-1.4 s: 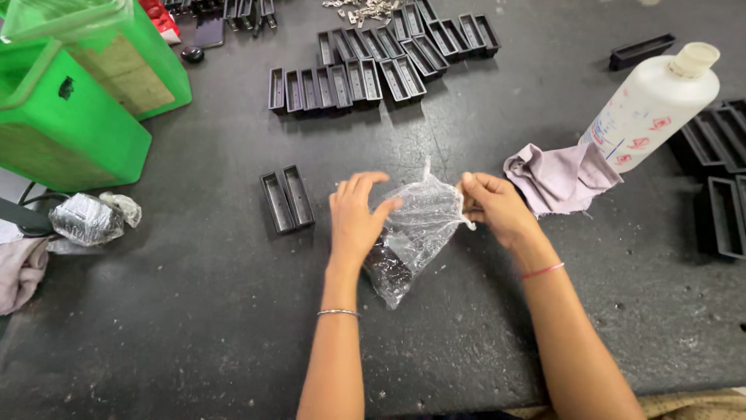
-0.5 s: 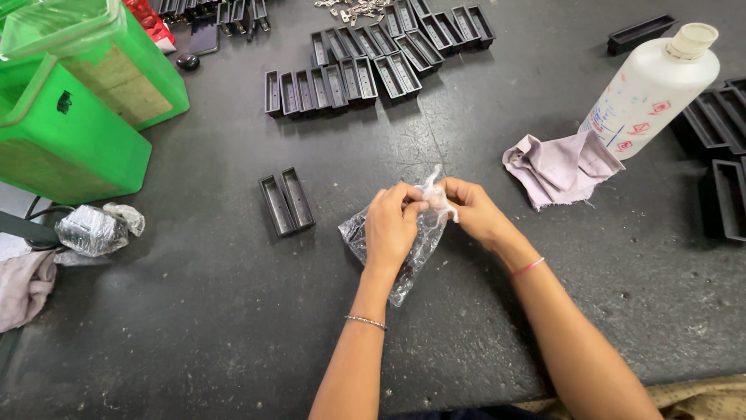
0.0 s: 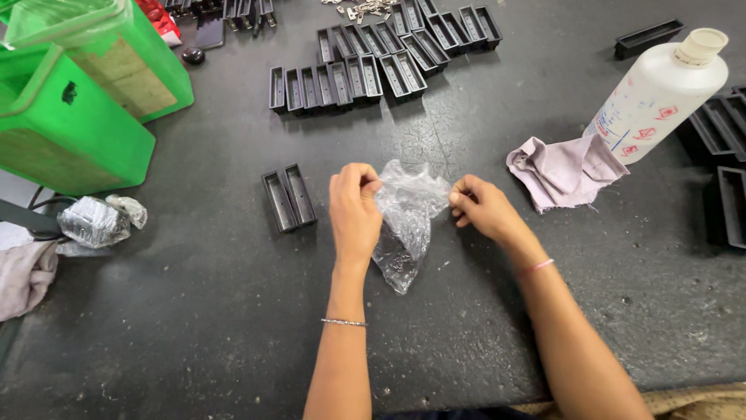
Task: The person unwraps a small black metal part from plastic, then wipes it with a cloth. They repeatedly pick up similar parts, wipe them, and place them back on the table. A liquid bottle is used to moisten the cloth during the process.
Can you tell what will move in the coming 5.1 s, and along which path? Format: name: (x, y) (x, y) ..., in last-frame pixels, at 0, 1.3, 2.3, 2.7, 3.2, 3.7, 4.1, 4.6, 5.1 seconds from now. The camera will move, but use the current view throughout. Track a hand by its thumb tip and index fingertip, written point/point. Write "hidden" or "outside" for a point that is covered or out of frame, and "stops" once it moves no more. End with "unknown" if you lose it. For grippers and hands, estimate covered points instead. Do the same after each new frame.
clear plastic bag: (407, 222) (423, 216) (443, 213) (441, 213) (435, 213) (404, 283) (404, 263) (396, 264) (403, 269)
black rectangular metal part: hidden hidden (412, 229) (421, 220) (427, 217) (472, 160) (417, 177) (404, 208) (415, 205)
black rectangular metal part: hidden hidden (433, 225) (438, 225) (442, 233) (474, 186) (457, 200) (452, 169) (422, 181)
left hand: (377, 179)/(371, 179) (370, 178)/(362, 184) (390, 176)/(392, 180) (389, 168)/(396, 171) (375, 170)/(383, 173) (413, 210)/(401, 195) (394, 182)/(397, 187) (374, 194)/(380, 204) (376, 181)/(386, 202)
right hand: (450, 195)/(453, 199) (455, 203)/(446, 185) (436, 222)/(435, 186) (433, 232)/(422, 191) (437, 218)/(434, 191) (499, 158)/(500, 141) (473, 184)/(468, 159) (460, 190)/(473, 180) (437, 229)/(438, 190)

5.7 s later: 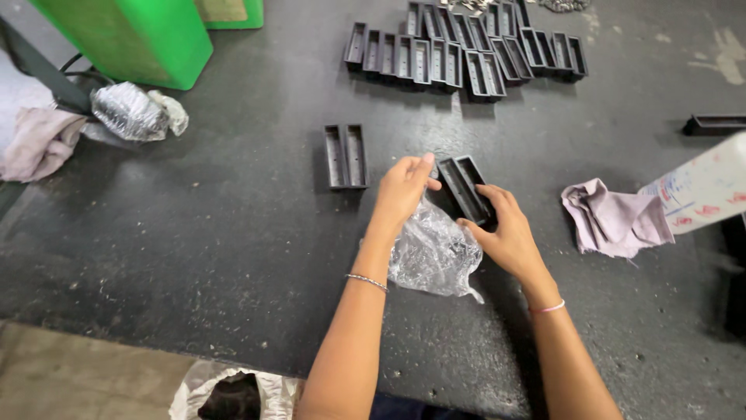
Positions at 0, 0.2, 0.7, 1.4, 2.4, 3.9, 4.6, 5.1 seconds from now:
clear plastic bag: (434, 252) (445, 264) (451, 269) (493, 268) hidden hidden hidden hidden
black rectangular metal part: (459, 192) (444, 156) (395, 149) (388, 151) stops
black rectangular metal part: (476, 186) (463, 155) (412, 144) (408, 151) stops
clear plastic bag with black parts: (134, 113) (134, 113) (134, 113) (134, 113) (134, 113) (134, 113) (146, 107) (177, 89)
left hand: (432, 158)/(433, 168) (462, 170)/(473, 179) (472, 168)/(485, 187) (488, 239)/(493, 242) (431, 223)/(452, 217) (461, 196)/(465, 190) (179, 94)/(123, 82) (167, 83)/(160, 67)
right hand: (462, 223)/(482, 186) (456, 209)/(473, 175) (428, 162)/(427, 138) (517, 273)/(527, 243) outside/(662, 405) (547, 181)/(548, 176) (534, 204)/(533, 195) (511, 201)/(509, 194)

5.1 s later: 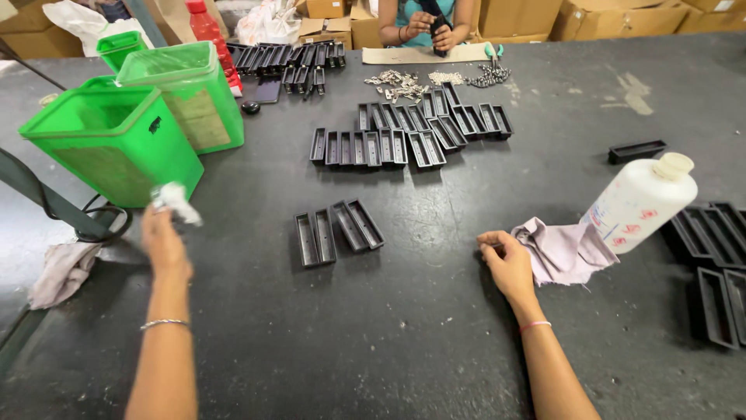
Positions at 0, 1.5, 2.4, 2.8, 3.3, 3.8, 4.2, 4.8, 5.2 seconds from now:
clear plastic bag with black parts: (173, 207) (442, 278) (438, 261) (441, 264) (435, 260) (433, 260) (442, 260) (447, 273) (431, 267)
left hand: (165, 203)/(160, 190) (425, 272)/(431, 244) (428, 275)/(424, 266) (434, 274)/(432, 274) (429, 266)/(429, 269) (429, 263)/(429, 268) (436, 264)/(435, 265) (442, 263)/(435, 265) (422, 258)/(417, 262)
right hand: (484, 246)/(480, 240) (452, 259)/(449, 251) (439, 277)/(443, 263) (443, 288)/(445, 272) (440, 287)/(442, 271) (438, 290)/(444, 278) (446, 286)/(452, 273) (449, 279)/(455, 273) (439, 284)/(440, 279)

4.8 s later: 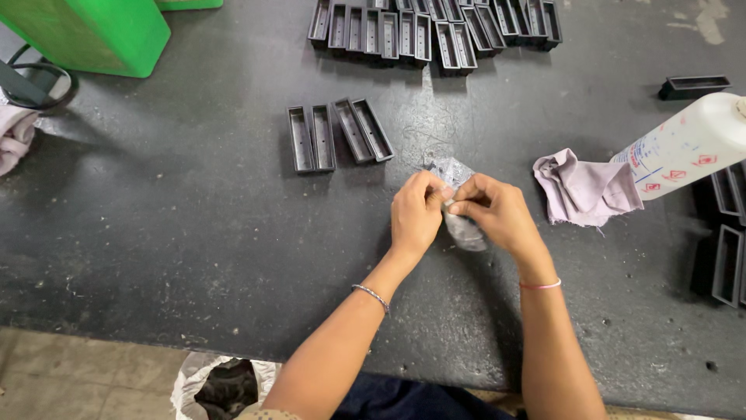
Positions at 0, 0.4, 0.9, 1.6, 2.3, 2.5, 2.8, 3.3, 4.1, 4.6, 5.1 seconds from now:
clear plastic bag with black parts: (455, 198) (437, 191) (446, 197) (438, 193) (440, 195) (447, 195) (447, 198) (432, 196) (448, 196) (449, 190) (456, 190)
left hand: (447, 188)/(440, 189) (424, 180)/(419, 183) (439, 200)/(435, 198) (426, 188)/(427, 189) (432, 186)/(433, 186) (441, 198)/(440, 193) (436, 195)/(432, 193) (422, 182)/(423, 185) (441, 190)/(439, 192) (442, 179)/(441, 179) (454, 179)/(443, 184)
right hand: (452, 206)/(459, 200) (440, 209)/(444, 204) (449, 207)/(456, 200) (437, 208)/(443, 200) (445, 200)/(451, 196) (455, 201)/(459, 199) (447, 204)/(451, 201) (442, 209)/(434, 205) (453, 206)/(453, 201) (459, 202)/(456, 199) (464, 207)/(463, 203)

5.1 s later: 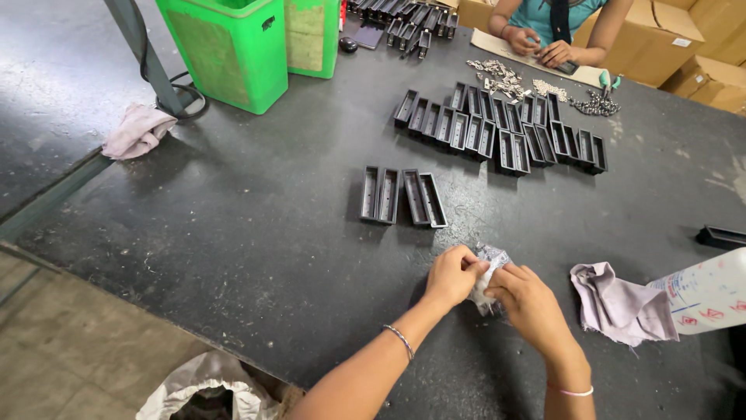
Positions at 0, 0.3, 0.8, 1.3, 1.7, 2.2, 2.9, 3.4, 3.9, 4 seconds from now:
clear plastic bag with black parts: (487, 275) (481, 271) (490, 282) (476, 273) (477, 268) (525, 255) (528, 280) (510, 273) (508, 282) (508, 283)
left hand: (487, 265)/(474, 266) (474, 255)/(461, 260) (482, 274)/(479, 274) (467, 243)/(468, 248) (469, 241)/(470, 234) (513, 285)/(505, 252) (498, 268)/(498, 262) (493, 253)/(485, 257) (495, 264)/(488, 256) (497, 261)/(488, 256)
right hand: (493, 293)/(493, 289) (483, 292)/(482, 288) (498, 290)/(500, 288) (492, 287)/(497, 285) (485, 300)/(497, 266) (543, 258)/(544, 244) (553, 266)/(551, 251) (500, 271)/(513, 271) (478, 282)/(492, 264) (481, 282)/(491, 264)

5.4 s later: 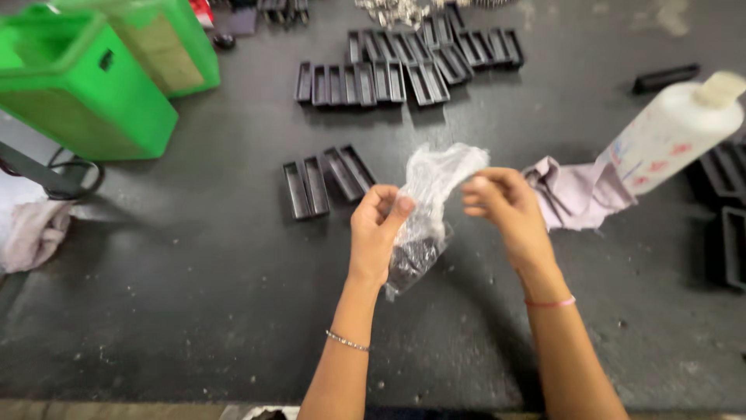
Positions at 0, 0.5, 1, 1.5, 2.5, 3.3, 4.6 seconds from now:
clear plastic bag with black parts: (424, 216) (438, 197) (470, 199) (474, 199) (462, 237) stops
left hand: (409, 200)/(404, 199) (400, 197)/(393, 200) (425, 217)/(408, 189) (423, 230)/(415, 207) (424, 201)/(417, 207) (435, 200)/(428, 205) (416, 195)/(413, 196)
right hand: (482, 185)/(476, 179) (484, 190)/(485, 185) (499, 191)/(501, 176) (532, 178)/(541, 164) outside (533, 188)/(538, 176) (525, 238)/(506, 211)

